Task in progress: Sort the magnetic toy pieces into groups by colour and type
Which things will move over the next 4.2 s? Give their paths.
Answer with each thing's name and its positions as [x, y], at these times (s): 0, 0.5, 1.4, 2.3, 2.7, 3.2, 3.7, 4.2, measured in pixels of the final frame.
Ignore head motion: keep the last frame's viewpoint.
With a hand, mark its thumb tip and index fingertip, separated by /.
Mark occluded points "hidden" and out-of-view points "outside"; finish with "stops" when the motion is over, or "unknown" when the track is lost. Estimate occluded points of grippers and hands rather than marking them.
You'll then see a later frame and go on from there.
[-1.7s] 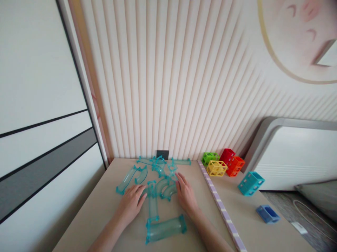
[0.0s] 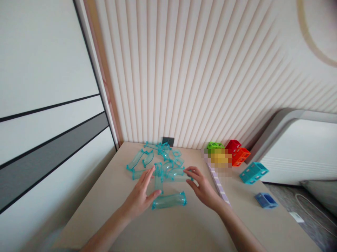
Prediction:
clear teal straight track piece: [169, 201] [169, 202] [164, 211] [164, 206] stops
clear teal straight track piece: [178, 175] [157, 199] [164, 208] [164, 204] stops
clear teal straight track piece: [158, 179] [158, 179] [153, 182] [155, 173] [160, 172] [157, 170] [160, 179] [165, 203]
left hand: [157, 189]/[154, 168] [148, 204]/[149, 196] [158, 213]/[159, 204] [151, 178]/[155, 165] [149, 177]/[156, 169] [145, 173]/[149, 165] [151, 184]/[155, 175] [150, 207]/[155, 193]
right hand: [188, 178]/[182, 171] [179, 209]/[176, 187] [164, 183]/[160, 173] [169, 170]/[166, 171] [172, 170]/[170, 171] [175, 169]/[171, 167] [174, 179]/[172, 168] [178, 211]/[176, 192]

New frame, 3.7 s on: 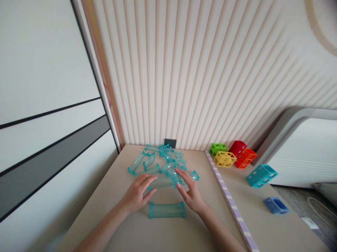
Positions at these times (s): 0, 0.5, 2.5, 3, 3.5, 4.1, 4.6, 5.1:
clear teal straight track piece: [167, 211] [168, 211] [178, 207] [175, 206] [173, 209] [170, 207] stops
clear teal straight track piece: [167, 209] [168, 209] [178, 206] [175, 205] [173, 208] [170, 206] stops
clear teal straight track piece: [163, 183] [168, 208] [181, 204] [177, 203] [174, 206] [170, 205] stops
left hand: [153, 188]/[157, 178] [152, 212]/[157, 197] unknown
right hand: [177, 183]/[174, 171] [182, 216]/[179, 196] [191, 222]/[190, 192] [185, 223]/[185, 193] [188, 221]/[185, 193] [186, 215]/[182, 192] [188, 213]/[187, 190] [162, 172]/[158, 164]

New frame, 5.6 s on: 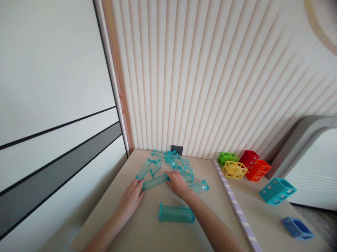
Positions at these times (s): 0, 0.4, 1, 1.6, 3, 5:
clear teal straight track piece: [176, 215] [176, 215] [176, 215] [176, 215] [176, 216] [205, 163]
clear teal straight track piece: [176, 213] [176, 213] [176, 213] [176, 213] [176, 214] [205, 162]
clear teal straight track piece: [176, 212] [176, 212] [176, 212] [176, 212] [176, 213] [205, 160]
clear teal straight track piece: [155, 182] [155, 181] [177, 198] [177, 209] [176, 212] [205, 159]
left hand: [142, 190]/[144, 183] [142, 188]/[144, 179] [160, 203]/[162, 188] [159, 216]/[162, 199] [157, 221]/[161, 203] [197, 160]/[196, 157]
right hand: [169, 182]/[164, 173] [168, 180]/[163, 170] [191, 203]/[190, 187] [192, 218]/[190, 201] [193, 225]/[188, 203] [209, 163]/[211, 161]

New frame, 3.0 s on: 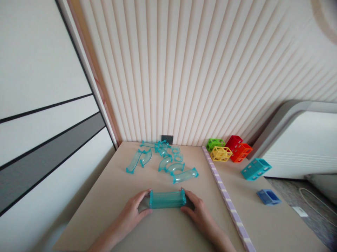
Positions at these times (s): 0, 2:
clear teal straight track piece: [167, 202] [194, 150]
clear teal straight track piece: [167, 200] [194, 149]
clear teal straight track piece: [167, 199] [195, 147]
clear teal straight track piece: [167, 197] [194, 146]
left hand: [148, 208]/[151, 192] [187, 147]/[186, 145]
right hand: [183, 207]/[178, 189] [199, 149]/[200, 147]

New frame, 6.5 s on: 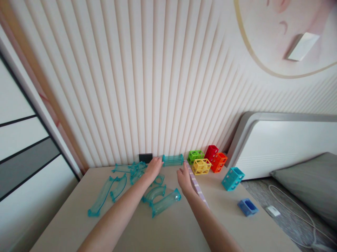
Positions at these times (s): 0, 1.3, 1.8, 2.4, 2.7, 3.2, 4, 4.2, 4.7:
clear teal straight track piece: [122, 169] [122, 169] [122, 169] [121, 170] [120, 168] [121, 167] [122, 167] [120, 163] [141, 161]
left hand: [165, 164]/[163, 160] [104, 205]/[106, 197] [113, 171]/[116, 168] [115, 172]/[113, 173] [110, 168]/[110, 169] [112, 166]/[113, 166] [113, 165]/[112, 165] [112, 162]/[110, 163] [128, 160]/[126, 165]
right hand: [177, 170]/[179, 160] [201, 216]/[199, 201] [199, 233]/[197, 214] [203, 237]/[201, 219] [202, 236]/[200, 219] [149, 194]/[147, 178] [132, 189]/[135, 175] [132, 189]/[135, 175] [149, 177]/[145, 167]

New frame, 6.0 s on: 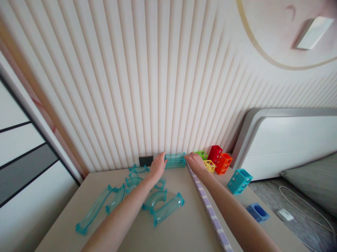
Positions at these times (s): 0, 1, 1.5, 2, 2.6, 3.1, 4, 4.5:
clear teal wavy track piece: [168, 209] [168, 209] [168, 209] [151, 247] [145, 244] [133, 231] [105, 210] [140, 172]
clear teal wavy track piece: [94, 210] [94, 210] [94, 210] [94, 210] [91, 209] [89, 209] [76, 206] [124, 168]
left hand: [167, 160]/[166, 156] [167, 162]/[166, 157] [154, 196]/[160, 196] outside/[154, 231] [105, 209]/[108, 203] [84, 219]/[93, 207] [77, 213]/[82, 199] [122, 168]/[133, 164]
right hand: [187, 160]/[185, 160] [184, 162]/[184, 157] [170, 214]/[166, 200] [153, 251]/[145, 244] [158, 246]/[153, 233] [139, 214]/[134, 218] [113, 202]/[114, 208] [139, 175]/[138, 173]

